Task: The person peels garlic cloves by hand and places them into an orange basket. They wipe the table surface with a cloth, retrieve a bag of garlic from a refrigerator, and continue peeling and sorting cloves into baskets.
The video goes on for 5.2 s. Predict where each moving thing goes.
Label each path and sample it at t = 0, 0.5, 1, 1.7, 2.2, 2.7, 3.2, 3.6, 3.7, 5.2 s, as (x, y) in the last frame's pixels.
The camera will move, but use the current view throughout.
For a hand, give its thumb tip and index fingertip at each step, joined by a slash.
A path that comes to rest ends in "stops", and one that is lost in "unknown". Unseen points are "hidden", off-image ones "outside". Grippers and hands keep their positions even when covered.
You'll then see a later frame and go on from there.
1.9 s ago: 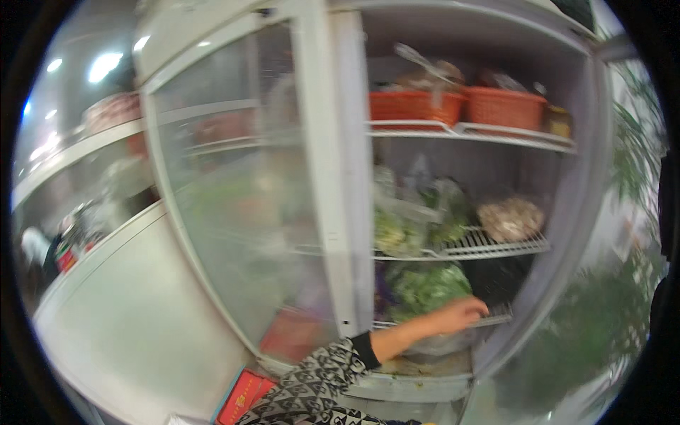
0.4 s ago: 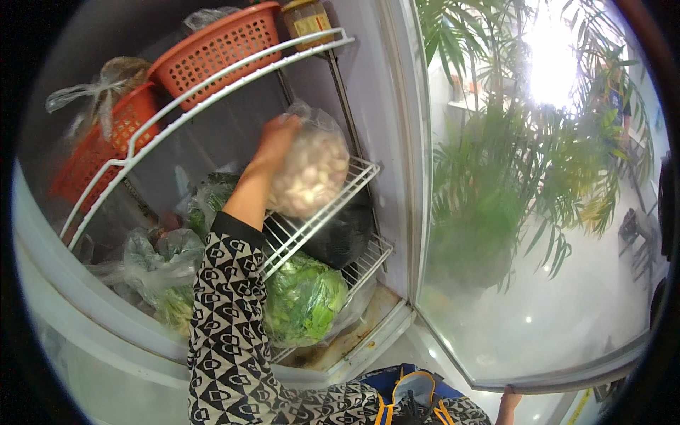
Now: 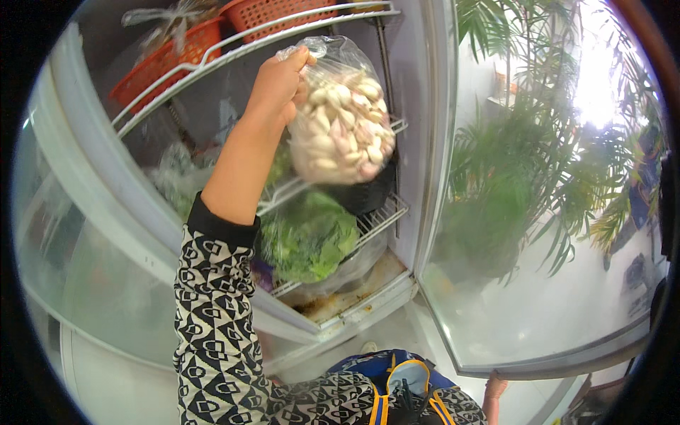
clear plastic bag of garlic cloves: (340, 119) (255, 406) outside outside outside (544, 322) (592, 236) (595, 189) (593, 185) (574, 127)
glass refrigerator door: (542, 218) (516, 234) (409, 255) (344, 231) (348, 171) (348, 171) hidden hidden hidden hidden
left hand: (305, 47)/(311, 61) (216, 370)/(223, 368) outside outside (326, 424)/(324, 413) (534, 298)/(531, 302) (585, 218)/(583, 220) (585, 174)/(584, 176) (583, 169)/(582, 172) (569, 121)/(569, 123)
right hand: (494, 371)/(495, 373) (459, 388)/(470, 382) (350, 380)/(367, 379) (324, 360)/(321, 342) outside (548, 370)/(546, 368) (530, 411)/(530, 411) (600, 301)/(599, 303) (605, 276)/(604, 278) (575, 133)/(573, 131)

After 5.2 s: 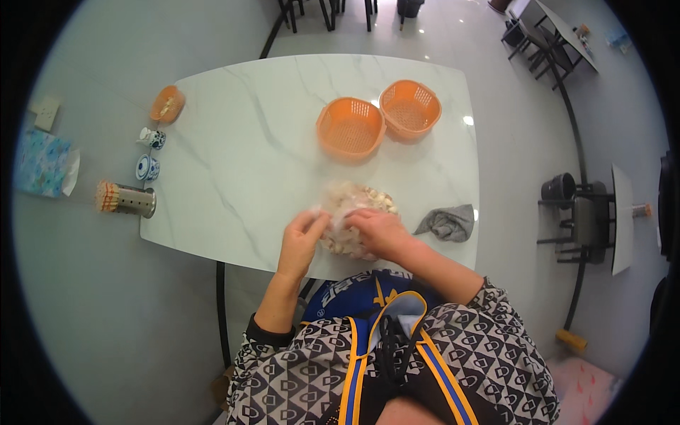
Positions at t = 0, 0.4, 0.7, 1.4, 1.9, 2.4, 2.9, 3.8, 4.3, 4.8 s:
clear plastic bag of garlic cloves: (356, 218) (351, 215) (365, 204) (362, 216) (361, 217) (356, 220) (364, 215) (363, 205) (367, 214) (365, 215)
handful of garlic cloves: hidden hidden hidden hidden hidden (365, 217) (419, 149) (410, 113) stops
right hand: (366, 231)/(355, 224) (431, 217)/(429, 203) (349, 231)/(339, 199) (354, 248)/(348, 209) (361, 241)/(351, 220) (364, 228)/(357, 211) (417, 155)/(417, 133) (353, 230)/(344, 212) (355, 240)/(345, 206) (355, 241)/(344, 217)

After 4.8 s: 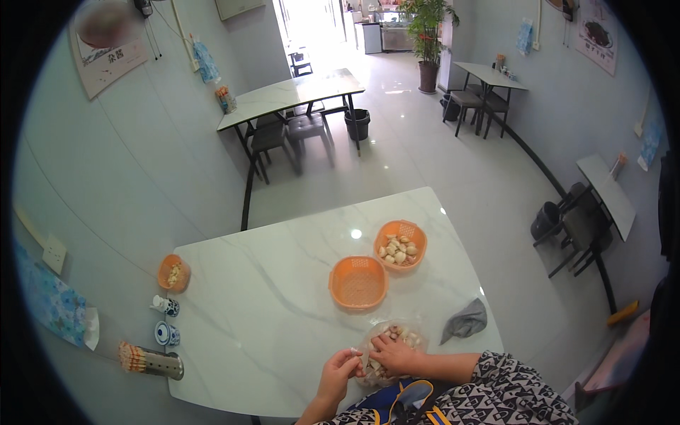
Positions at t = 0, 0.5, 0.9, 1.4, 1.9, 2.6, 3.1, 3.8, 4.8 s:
handful of garlic cloves: hidden hidden hidden hidden (375, 358) (381, 342) (396, 244) hidden hidden
left hand: (356, 358)/(360, 353) (355, 356)/(357, 351) (345, 358)/(348, 353) (344, 359)/(347, 354) (345, 358)/(348, 353) (341, 358)/(344, 353) (339, 360)/(342, 355) (354, 364)/(357, 357) (352, 359)/(355, 354)
right hand: (387, 368)/(371, 353) (385, 368)/(367, 357) (373, 360)/(359, 355) (380, 365)/(367, 358) (378, 367)/(370, 363) (383, 351)/(379, 347) (393, 250)/(394, 238) (386, 359)/(374, 350) (392, 346)/(390, 341)

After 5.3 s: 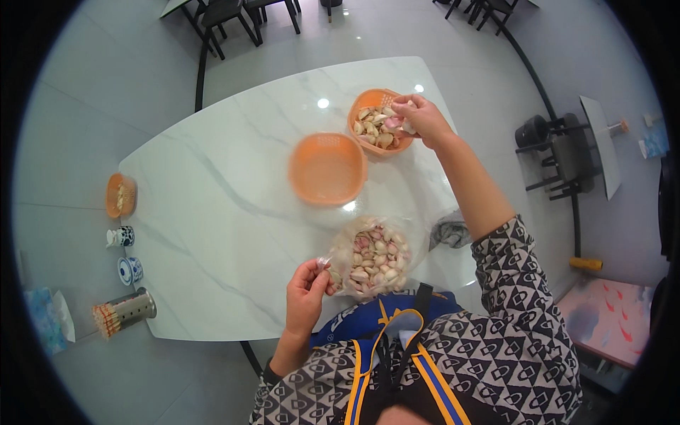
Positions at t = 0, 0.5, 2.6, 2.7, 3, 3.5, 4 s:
clear plastic bag of garlic cloves: (371, 257) (371, 259) (338, 260) (337, 261) (335, 258) stops
right hand: (394, 102)/(395, 104) (408, 89)/(400, 99) (341, 264)/(314, 244) (340, 264)/(314, 244) (336, 262)/(320, 243) (337, 253)/(321, 243) (334, 247)/(318, 236)

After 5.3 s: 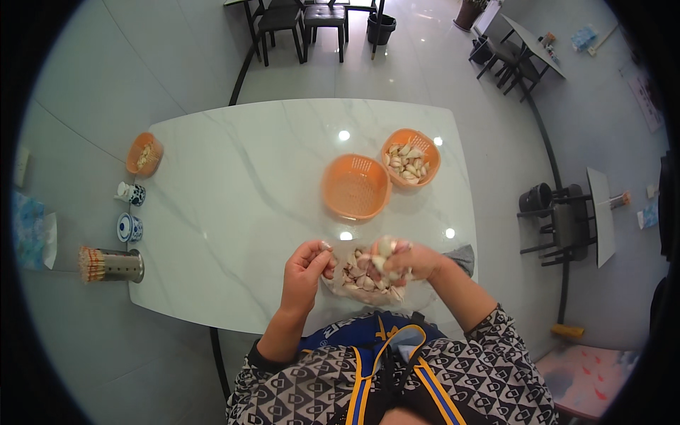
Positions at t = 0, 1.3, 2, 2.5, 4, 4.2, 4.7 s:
handful of garlic cloves: (389, 258) (355, 191) (355, 191) (355, 191) (355, 191) (355, 191) hidden
handful of garlic cloves: hidden hidden hidden hidden (381, 261) (386, 213) hidden
left hand: (327, 253)/(331, 248) (351, 287)/(353, 283) (343, 283)/(345, 278) (342, 284)/(343, 279) (335, 276)/(337, 273) (334, 276)/(337, 273) (330, 275)/(332, 270)
right hand: (385, 263)/(370, 253) (346, 292)/(340, 272) (350, 290)/(345, 278) (345, 286)/(343, 274) (373, 267)/(368, 265) (375, 207)/(373, 204) (388, 179)/(378, 179)

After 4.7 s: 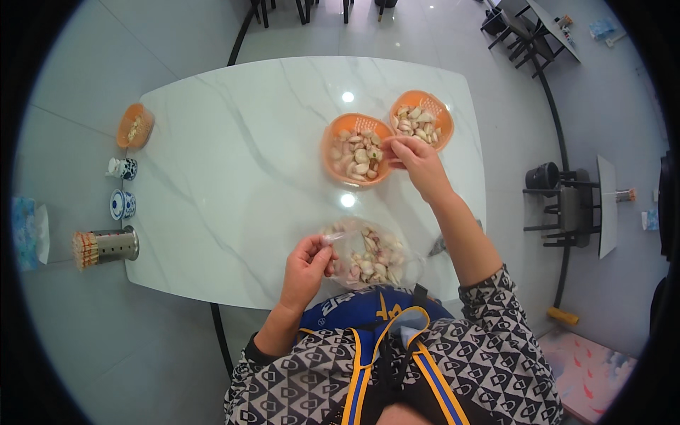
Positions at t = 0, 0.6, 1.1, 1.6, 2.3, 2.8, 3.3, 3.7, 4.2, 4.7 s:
clear plastic bag of garlic cloves: (369, 255) (363, 257) (364, 257) (368, 256) (359, 259) (349, 259) (342, 262) (338, 263) (343, 272) (340, 272)
handful of garlic cloves: hidden hidden hidden (359, 251) (350, 148) hidden hidden hidden hidden hidden
left hand: (329, 249)/(331, 244) (330, 260)/(331, 253) (330, 258)/(331, 251) (329, 255)/(331, 249) (318, 256)/(321, 250) (312, 256)/(314, 250) (302, 256)/(304, 250) (300, 258)/(303, 252) (293, 268)/(294, 264) (293, 303)/(280, 283)
right hand: (396, 143)/(384, 142) (369, 271)/(355, 246) (360, 271)/(350, 258) (357, 258)/(349, 247) (349, 145)/(349, 141) (371, 158)/(373, 156) (363, 153)/(365, 154) (368, 151)/(370, 151) (504, 246)/(499, 244) (492, 251)/(489, 250)

